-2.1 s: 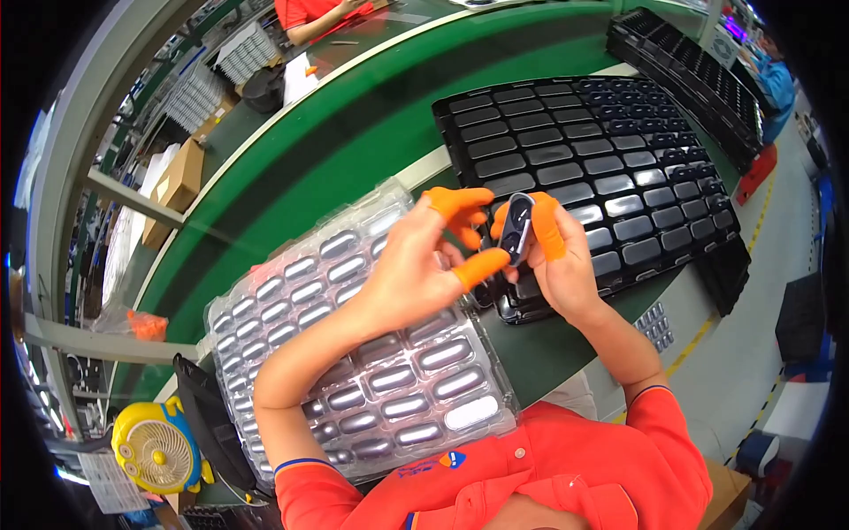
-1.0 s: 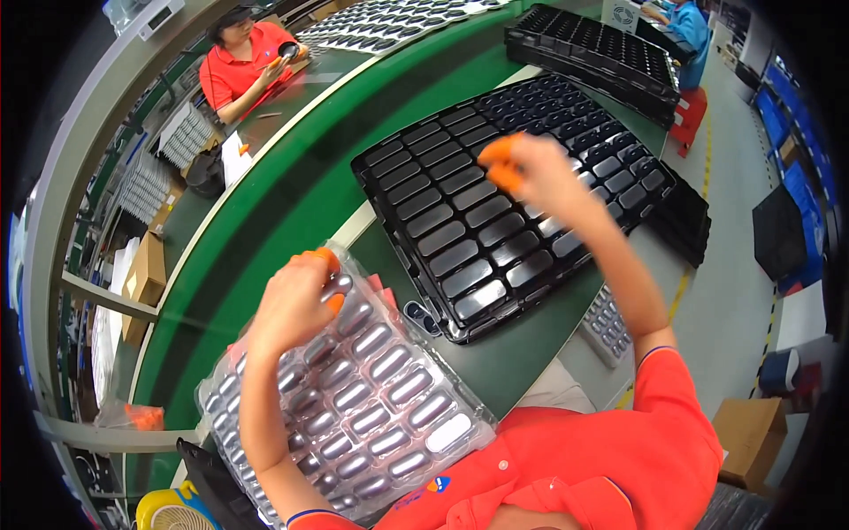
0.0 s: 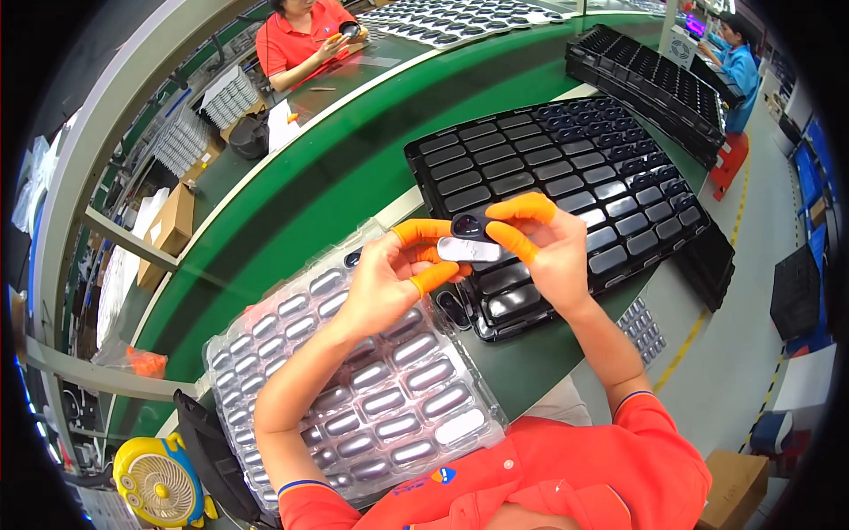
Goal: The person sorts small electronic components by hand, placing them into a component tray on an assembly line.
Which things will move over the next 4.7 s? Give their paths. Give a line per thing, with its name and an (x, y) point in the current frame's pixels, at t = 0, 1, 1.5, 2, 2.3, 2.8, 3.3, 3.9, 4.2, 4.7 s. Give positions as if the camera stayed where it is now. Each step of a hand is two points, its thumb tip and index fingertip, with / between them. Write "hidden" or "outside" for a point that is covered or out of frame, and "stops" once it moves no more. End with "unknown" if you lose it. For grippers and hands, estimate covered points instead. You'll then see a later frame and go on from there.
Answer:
silver oval case shell: (468, 250) (465, 261) (457, 278) (460, 264) (465, 264) (475, 318) (438, 268) hidden hidden hidden
black oval plastic insert: (470, 227) (466, 258) (464, 258) (462, 259) (467, 262) (476, 318) (440, 264) hidden hidden hidden
silver oval case shell: hidden hidden hidden hidden hidden hidden hidden hidden (392, 291) (470, 300)
left hand: (452, 269)/(454, 231) (460, 276)/(452, 244) (461, 288)/(457, 267) (448, 265)/(455, 248) (457, 267)/(463, 249) (467, 295)/(467, 279) (436, 284)/(439, 241) (395, 305)/(392, 290) (374, 298)/(376, 278) (452, 307)/(471, 273)
right hand: (490, 232)/(493, 211) (475, 270)/(473, 236) (473, 284)/(470, 255) (484, 256)/(477, 239) (475, 268)/(471, 228) (474, 281)/(459, 309) (473, 263)/(461, 226) (509, 229)/(502, 206) (598, 203)/(594, 185) (590, 196)/(589, 179)

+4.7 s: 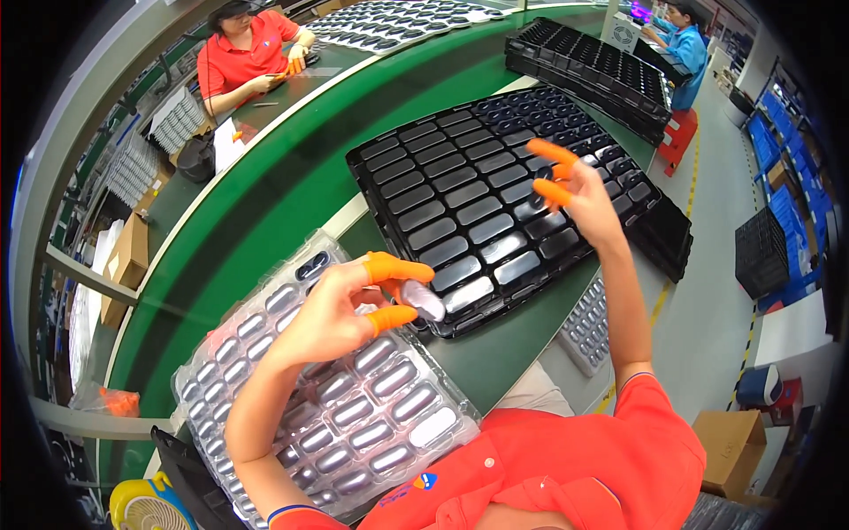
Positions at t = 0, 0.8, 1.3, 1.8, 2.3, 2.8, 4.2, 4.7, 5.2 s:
silver oval case shell: (423, 299) (423, 256) (429, 268) (423, 264) (421, 275) (418, 275) (436, 267) (438, 280) (435, 263)
black oval plastic insert: (544, 187) (424, 241) (426, 259) (425, 271) hidden hidden (434, 262) (436, 276) (432, 265)
left hand: (407, 310)/(423, 273) (409, 272)/(409, 231) (414, 285)/(416, 242) (412, 282)/(408, 248) (417, 292)/(412, 259) (419, 283)/(413, 270) (412, 275)/(429, 244) (417, 282)/(431, 265) (407, 265)/(417, 248)
right hand: (538, 185)/(535, 168) (447, 242)/(448, 223) (445, 259)/(446, 242) (428, 282)/(423, 241) (428, 287)/(424, 247) (434, 273)/(429, 247) (451, 256)/(449, 236) (447, 269)/(443, 253) (437, 270)/(433, 253)

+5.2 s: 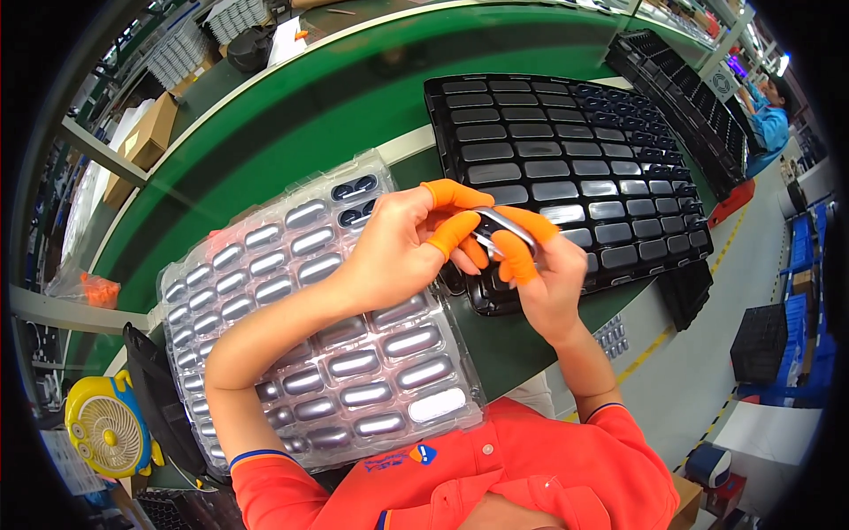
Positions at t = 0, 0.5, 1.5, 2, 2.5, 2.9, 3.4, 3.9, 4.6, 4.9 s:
silver oval case shell: (503, 231) (505, 240) (511, 238) (484, 248) (509, 218) (521, 228) (509, 260) (500, 259) (515, 225) (520, 230)
black oval plastic insert: (499, 232) (503, 235) (506, 237) (508, 228) (509, 218) (521, 228) (509, 260) (500, 259) (514, 225) (520, 230)
left hand: (476, 223)/(490, 208) (483, 241)/(505, 216) (484, 238)/(502, 212) (461, 227)/(486, 207) (481, 222)/(494, 190) (484, 254)/(487, 212) (482, 237)/(492, 218) (474, 231)/(477, 218) (479, 216)/(480, 199) (497, 246)/(506, 231)
right hand: (500, 238)/(501, 219) (509, 241)/(501, 233) (507, 239)/(505, 232) (487, 238)/(485, 216) (511, 238)/(505, 203) (546, 227)/(521, 178) (520, 230)/(508, 213) (498, 227)/(481, 228) (526, 210)/(503, 193) (539, 226)/(540, 184)

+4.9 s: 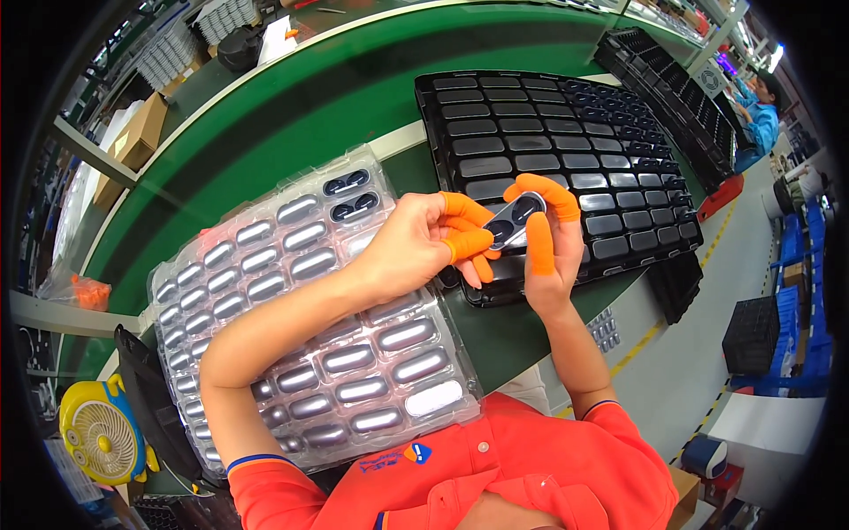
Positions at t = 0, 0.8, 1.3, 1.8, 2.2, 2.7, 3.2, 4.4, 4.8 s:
silver oval case shell: (513, 221) (500, 275) (521, 258) (521, 266) (364, 231) hidden hidden hidden hidden
black oval plastic insert: (513, 221) (500, 271) (521, 256) (521, 265) (364, 231) hidden hidden hidden hidden
silver oval case shell: hidden (374, 271) (374, 271) (374, 271) (374, 271) (397, 266) (480, 247) (462, 259) (445, 257)
black oval plastic insert: hidden hidden hidden hidden hidden (619, 130) (531, 152) (462, 242) (458, 246)
left hand: (490, 238)/(499, 223) (484, 265)/(498, 254) (491, 274)/(510, 242) (493, 278)/(512, 242) (342, 254)/(342, 220) (372, 275)/(385, 241) (459, 266)/(476, 235) (435, 267)/(441, 225) (433, 268)/(437, 236)
right hand: (532, 217)/(532, 176) (514, 256)/(504, 242) (566, 229)/(531, 230) (567, 256)/(528, 233) (594, 220)/(586, 201) (620, 136)/(620, 119) (547, 147)/(542, 126) (469, 242)/(479, 217) (458, 257)/(460, 228)

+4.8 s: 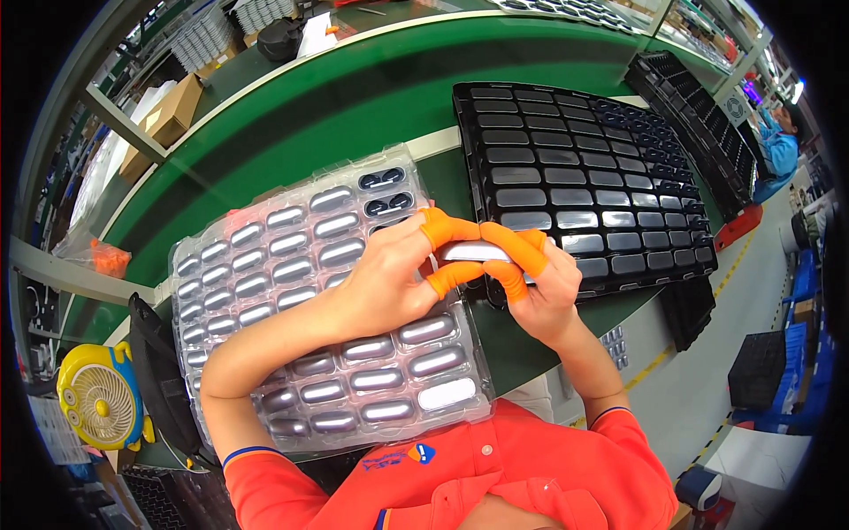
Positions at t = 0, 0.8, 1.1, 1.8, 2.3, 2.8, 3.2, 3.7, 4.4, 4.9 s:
silver oval case shell: (475, 253) (476, 253) (497, 244) (454, 252) (431, 256) (410, 257) stops
black oval plastic insert: (486, 246) (473, 252) (495, 241) (454, 250) (432, 255) (410, 256) stops
silver oval case shell: (421, 296) (421, 296) (421, 296) (421, 296) (421, 296) (423, 293) (441, 283) (462, 233) (463, 251) (472, 241)
black oval plastic insert: hidden hidden hidden hidden hidden (605, 115) (549, 165) (473, 206) (464, 237) (472, 227)
left hand: (461, 265)/(467, 234) (460, 247)/(463, 231) (474, 250)/(484, 237) (470, 270)/(471, 248) (422, 270)/(418, 239) (416, 299)/(403, 282) (424, 301)/(438, 265) (448, 251)/(456, 214) (448, 259)/(459, 220) (446, 251)/(456, 207)
right hand: (486, 256)/(490, 228) (496, 245)/(495, 230) (524, 242)/(498, 215) (476, 268)/(461, 263) (503, 233)/(505, 199) (609, 122)/(613, 104) (558, 147)/(556, 135) (495, 212)/(493, 191) (487, 243)/(493, 221) (482, 243)/(485, 207)

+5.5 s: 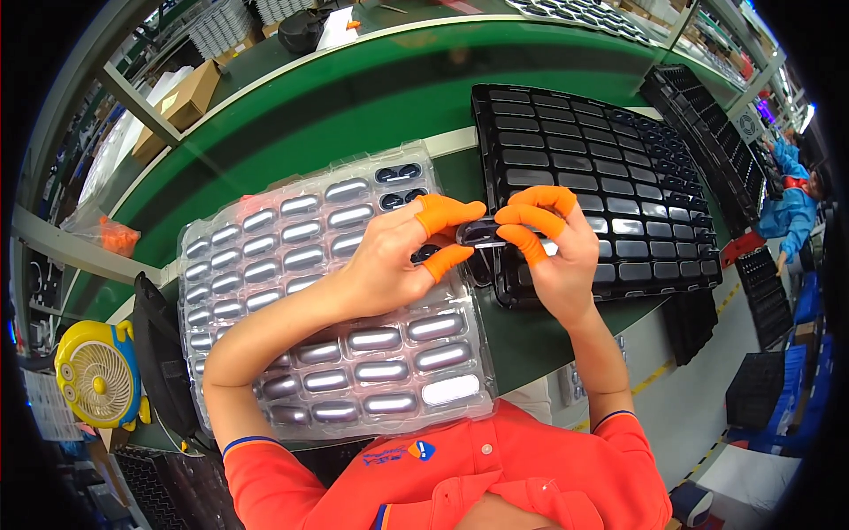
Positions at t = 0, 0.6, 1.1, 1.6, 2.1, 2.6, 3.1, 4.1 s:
silver oval case shell: (484, 240) (485, 240) (473, 237) (477, 233) (474, 269) (491, 237) (523, 239) (488, 269)
black oval plastic insert: (483, 232) (485, 229) (473, 244) (479, 240) (485, 237) (491, 234) (520, 242) (487, 270)
left hand: (456, 252)/(476, 210) (460, 250)/(471, 216) (464, 252)/(462, 228) (479, 253)/(470, 234) (479, 271)/(475, 255) (466, 243)/(475, 223) (463, 255)/(481, 230) (465, 264)/(478, 251)
right hand: (508, 228)/(513, 213) (495, 227)/(494, 196) (486, 244)/(487, 215) (494, 236)/(495, 210) (492, 255)/(494, 235) (517, 225)/(500, 209) (558, 209)/(508, 213) (490, 226)/(470, 267)

